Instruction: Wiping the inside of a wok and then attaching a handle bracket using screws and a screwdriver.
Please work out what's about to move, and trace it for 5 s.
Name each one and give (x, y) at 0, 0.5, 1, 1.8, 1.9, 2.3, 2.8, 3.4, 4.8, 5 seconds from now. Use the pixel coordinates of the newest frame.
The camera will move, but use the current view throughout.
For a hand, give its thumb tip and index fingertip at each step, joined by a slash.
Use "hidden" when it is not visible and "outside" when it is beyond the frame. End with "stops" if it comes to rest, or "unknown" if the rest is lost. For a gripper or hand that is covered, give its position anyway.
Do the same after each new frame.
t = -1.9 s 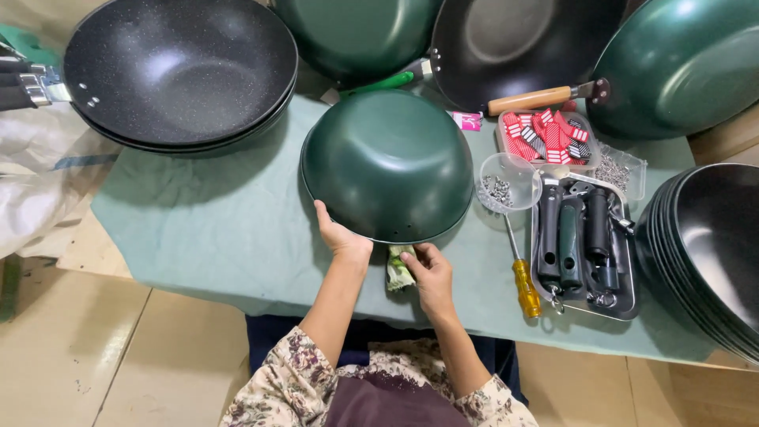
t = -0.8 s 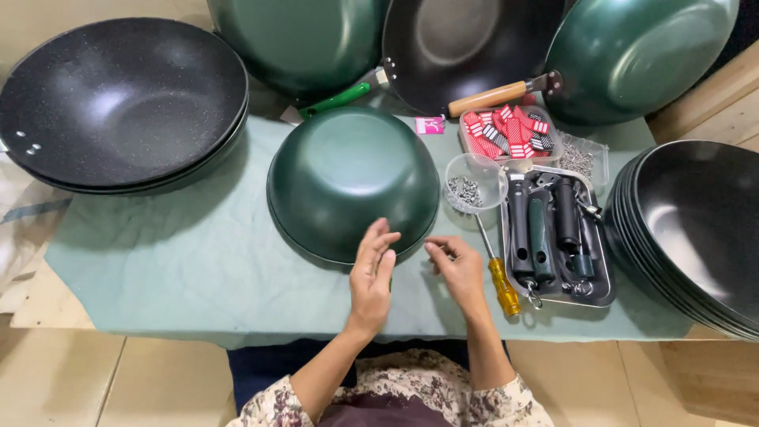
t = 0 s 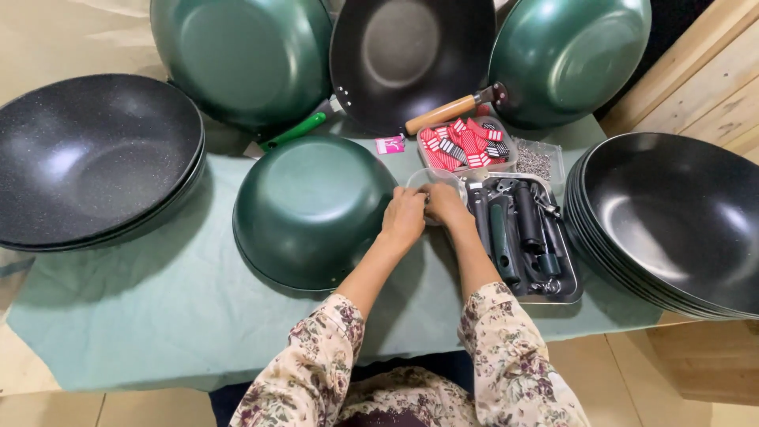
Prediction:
left hand: (417, 217)/(421, 200) (419, 214)/(421, 206) (417, 208)/(422, 194) (393, 296)/(398, 281) (392, 297)/(398, 281) (392, 299)/(398, 281) (393, 299)/(399, 280) (401, 287)/(409, 266) (417, 216)/(428, 206) (421, 217)/(425, 210)
right hand: (421, 206)/(420, 193) (426, 204)/(428, 203) (432, 193)/(428, 183) (406, 293)/(394, 283) (407, 294)/(394, 282) (411, 296)/(399, 283) (416, 296)/(406, 283) (418, 289)/(409, 275) (430, 212)/(433, 207) (428, 206)/(436, 202)

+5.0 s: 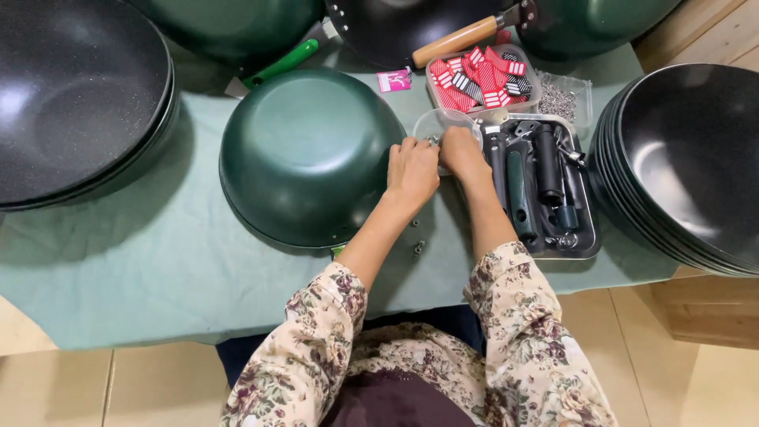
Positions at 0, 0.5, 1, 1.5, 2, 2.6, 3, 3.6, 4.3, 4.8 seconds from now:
dark green pan handle: (519, 192) (519, 192) (519, 192) (519, 192) (519, 192) (529, 179) (537, 181) (530, 184) (532, 191) (532, 191)
left hand: (430, 164)/(435, 157) (423, 163)/(430, 154) (415, 223)/(428, 214) (413, 252)/(428, 242) (439, 244)/(458, 232) (495, 249)/(516, 231) (491, 248)/(512, 233) (487, 251)/(510, 235) (486, 248)/(508, 234) (467, 233)/(479, 217)
right hand: (438, 152)/(446, 147) (440, 138)/(441, 139) (428, 234)/(428, 230) (430, 245)/(431, 241) (480, 238)/(478, 232) (545, 215)/(546, 204) (560, 209)/(563, 200) (546, 209)/(548, 200) (563, 148)/(562, 152) (529, 142)/(533, 140)

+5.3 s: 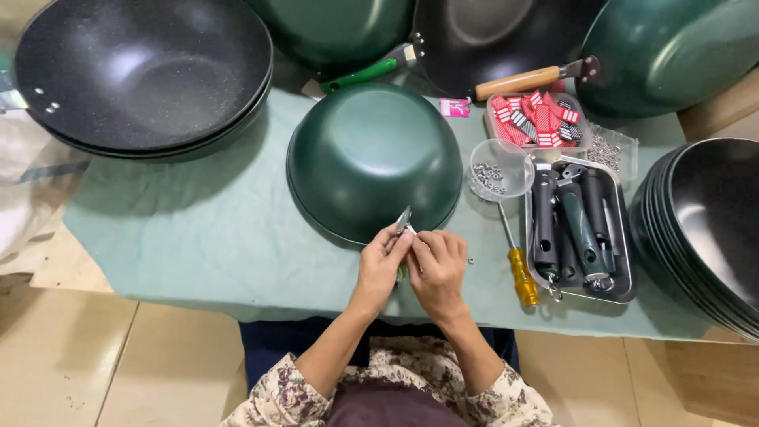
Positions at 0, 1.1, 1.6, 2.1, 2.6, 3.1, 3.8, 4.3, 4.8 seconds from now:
shiny metal handle bracket: (401, 227) (425, 240) (449, 241) (426, 236) (410, 230) (405, 230) (404, 232) (399, 235) (396, 239)
left hand: (408, 235)/(409, 224) (369, 252)/(373, 246) (382, 235)/(367, 223) (385, 224)/(395, 236) (384, 221)/(396, 255) (399, 224)/(407, 240) (401, 230)/(404, 231) (396, 229)/(399, 239) (393, 229)/(396, 225)
right hand: (408, 242)/(409, 238) (438, 260)/(433, 250) (464, 260)/(456, 251) (441, 261)/(430, 252) (419, 262)/(410, 248) (412, 261)/(402, 248) (415, 258)/(403, 246) (406, 261)/(394, 248) (458, 251)/(450, 237)

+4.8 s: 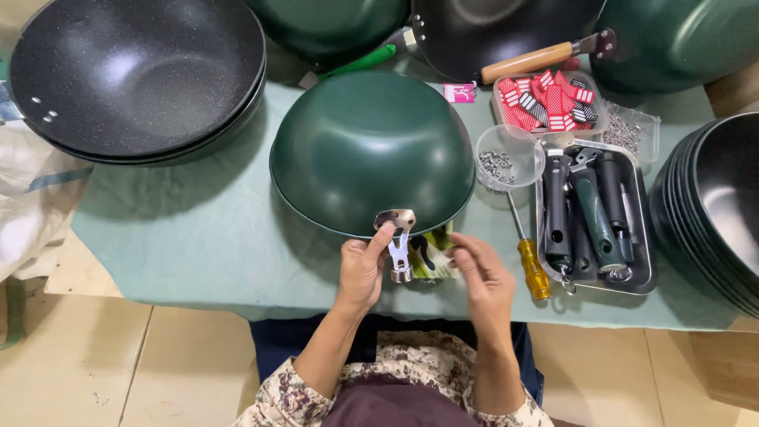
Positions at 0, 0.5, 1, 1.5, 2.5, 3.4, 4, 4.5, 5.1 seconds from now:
left hand: (394, 230)/(397, 226) (394, 228)/(395, 220) (395, 229)/(395, 223) (393, 229)/(395, 221) (394, 219)/(395, 206) (386, 217)/(383, 206) (389, 220)/(387, 210) (392, 224)/(392, 219) (391, 228)/(392, 221)
right hand: (460, 254)/(452, 238) (477, 253)/(473, 245) (475, 250)/(473, 247) (466, 257)/(468, 252) (408, 220)/(413, 216) (393, 223)/(395, 200) (400, 242)/(400, 211) (413, 245)/(419, 208) (481, 259)/(478, 249)

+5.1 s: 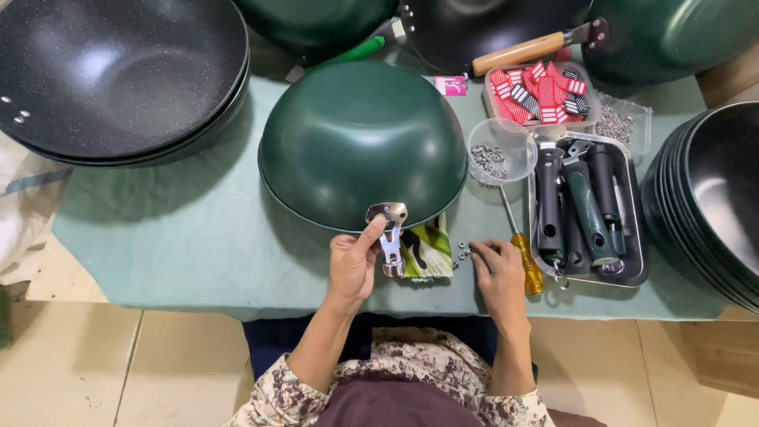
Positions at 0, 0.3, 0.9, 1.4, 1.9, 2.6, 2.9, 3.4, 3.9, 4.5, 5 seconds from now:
right hand: (475, 253)/(472, 243) (474, 254)/(474, 248) (394, 218)/(391, 208) (384, 212)/(388, 206) (382, 210)/(382, 206) (405, 205)/(384, 202) (427, 207)/(395, 195) (421, 207)/(393, 219) (386, 203)/(387, 200) (471, 243)/(471, 235) (481, 246)/(481, 242)

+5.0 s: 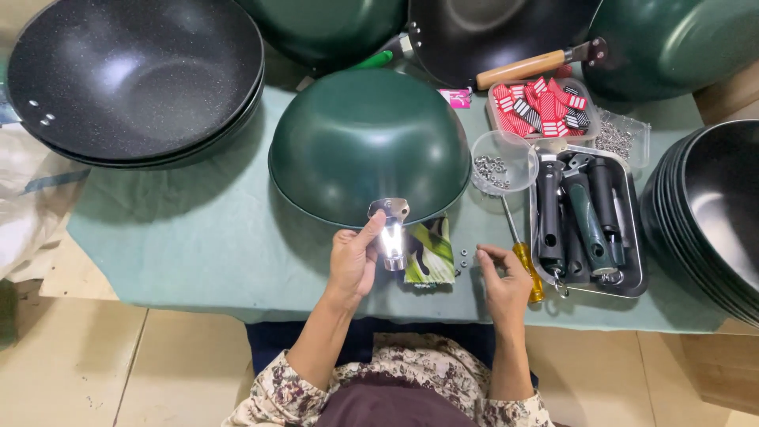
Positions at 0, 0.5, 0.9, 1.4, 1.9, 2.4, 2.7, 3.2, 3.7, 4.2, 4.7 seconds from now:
left hand: (382, 218)/(384, 216) (385, 209)/(388, 209) (383, 210)/(387, 213) (382, 206)/(386, 212) (385, 214)/(388, 220) (380, 215)/(381, 226) (378, 216)/(378, 229) (378, 218)/(377, 238) (382, 206)/(382, 231) (381, 210)/(380, 232) (378, 212)/(374, 239)
right hand: (482, 252)/(482, 248) (408, 217)/(414, 209) (394, 219)/(403, 191) (397, 221)/(407, 188) (414, 239)/(422, 207) (472, 265)/(467, 257) (464, 267)/(464, 262) (437, 229)/(440, 221) (398, 214)/(400, 208) (400, 218)/(407, 206) (433, 225)/(406, 234)

